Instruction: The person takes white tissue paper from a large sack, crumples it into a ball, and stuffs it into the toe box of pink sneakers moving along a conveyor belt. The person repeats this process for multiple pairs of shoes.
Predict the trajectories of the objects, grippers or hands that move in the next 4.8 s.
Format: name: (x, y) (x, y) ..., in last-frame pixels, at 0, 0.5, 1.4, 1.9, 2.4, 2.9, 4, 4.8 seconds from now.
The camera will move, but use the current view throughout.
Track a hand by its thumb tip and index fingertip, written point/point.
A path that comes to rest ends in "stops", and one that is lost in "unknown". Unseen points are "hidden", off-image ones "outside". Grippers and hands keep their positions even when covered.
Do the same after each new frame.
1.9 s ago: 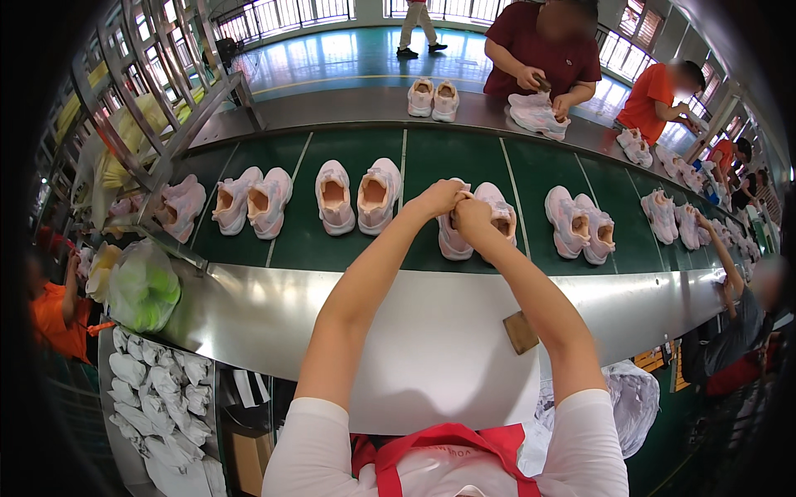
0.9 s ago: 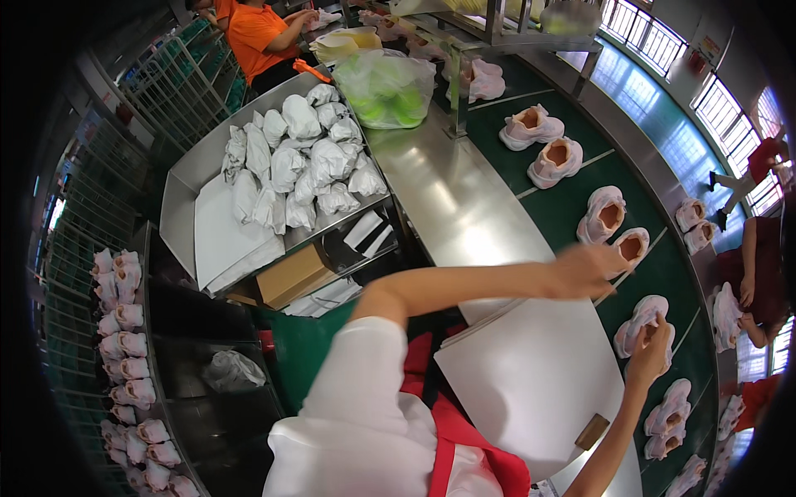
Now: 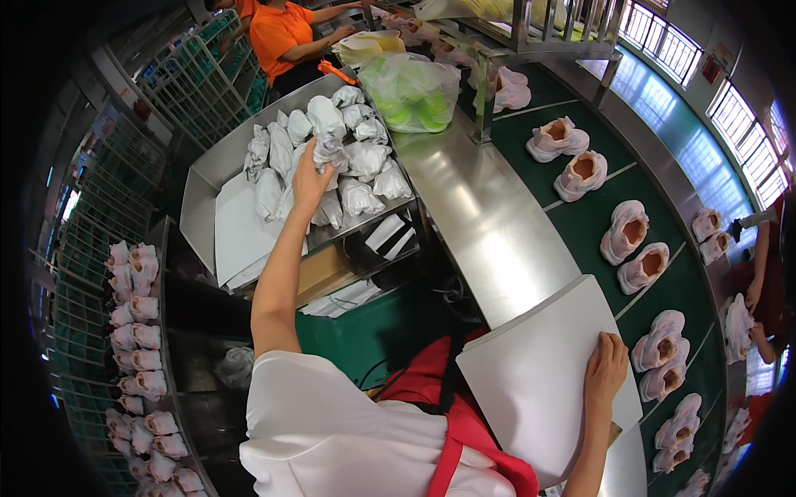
crumpled white tissue wad: (330, 149) (524, 163) (593, 291) (618, 296) (668, 334) (655, 314) hidden hidden
crumpled white tissue wad: hidden (486, 177) (505, 226) stops
pink sneaker: (643, 268) (643, 268) (643, 268) (643, 268) (640, 295) (631, 313) (644, 314) (656, 314)
left hand: (328, 164)/(314, 137) (485, 219)/(497, 182) (611, 267)/(613, 266) (641, 251)/(625, 270) (652, 300)/(647, 297) (656, 292)/(655, 290) (654, 299)/(660, 293) (575, 261)/(580, 227)
right hand: (601, 350)/(605, 335) (605, 322)/(599, 296) (598, 315)/(604, 292) (596, 325)/(633, 308) (653, 354)/(669, 354) (650, 327)/(665, 324) (654, 307)/(661, 303) (661, 310)/(681, 303)

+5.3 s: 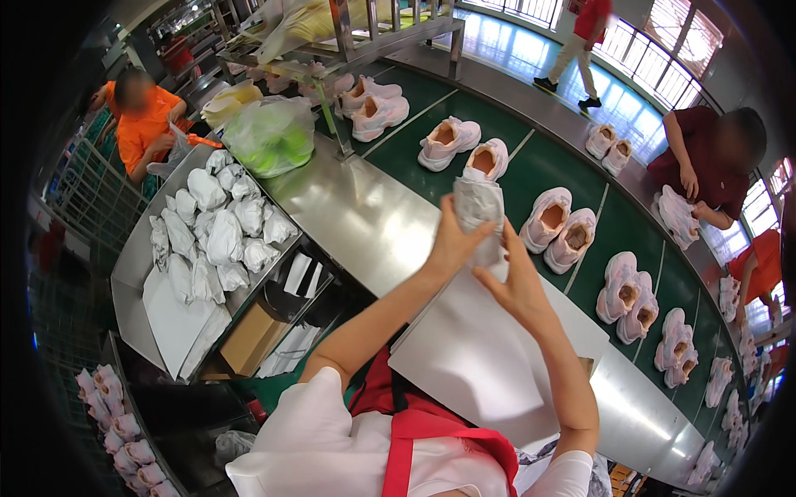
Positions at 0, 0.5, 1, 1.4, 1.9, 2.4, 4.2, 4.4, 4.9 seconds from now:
crumpled white tissue wad: (479, 215) (509, 237) (575, 245) hidden hidden hidden hidden hidden hidden
pink sneaker: (546, 219) (546, 219) (546, 222) (550, 243) (572, 247) (568, 239) (564, 229) stops
left hand: (490, 223)/(464, 194) (520, 198)/(514, 209) (561, 212)/(564, 202) (573, 216)/(568, 213) (580, 244)/(580, 234) (560, 217)/(568, 194) (166, 214)/(150, 232) (184, 210)/(161, 213) (395, 212)/(387, 177)
right hand: (477, 273)/(505, 220) (504, 263)/(536, 230) (575, 263)/(590, 254) (555, 224)/(556, 224) (591, 233)/(608, 220) (585, 228)/(593, 207) (565, 296)/(567, 267) (545, 295)/(551, 264) (396, 210)/(404, 195)

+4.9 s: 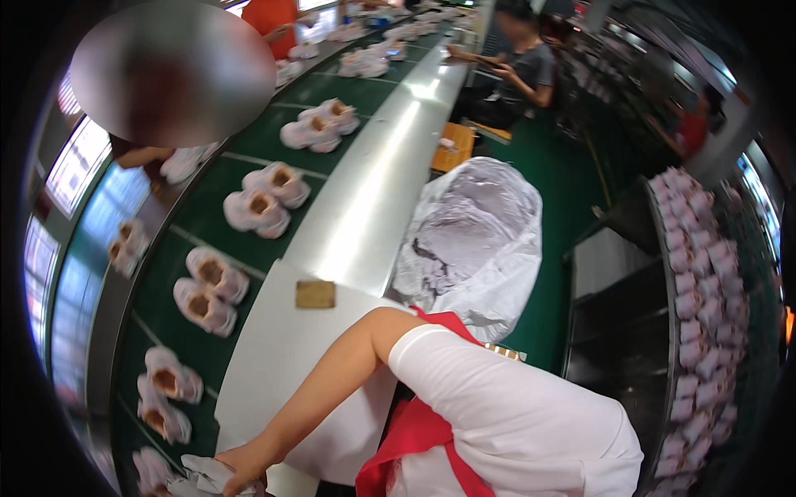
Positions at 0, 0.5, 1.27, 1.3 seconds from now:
crumpled white tissue wad: (211, 475) (223, 376) (237, 419) (240, 417)
left hand: (232, 483)/(206, 490) (248, 480)/(221, 482) (206, 415)/(214, 414) (203, 419)/(214, 417)
right hand: (228, 491)/(216, 473) (263, 396)/(219, 352) (264, 428)/(232, 406) (265, 426)/(233, 404)

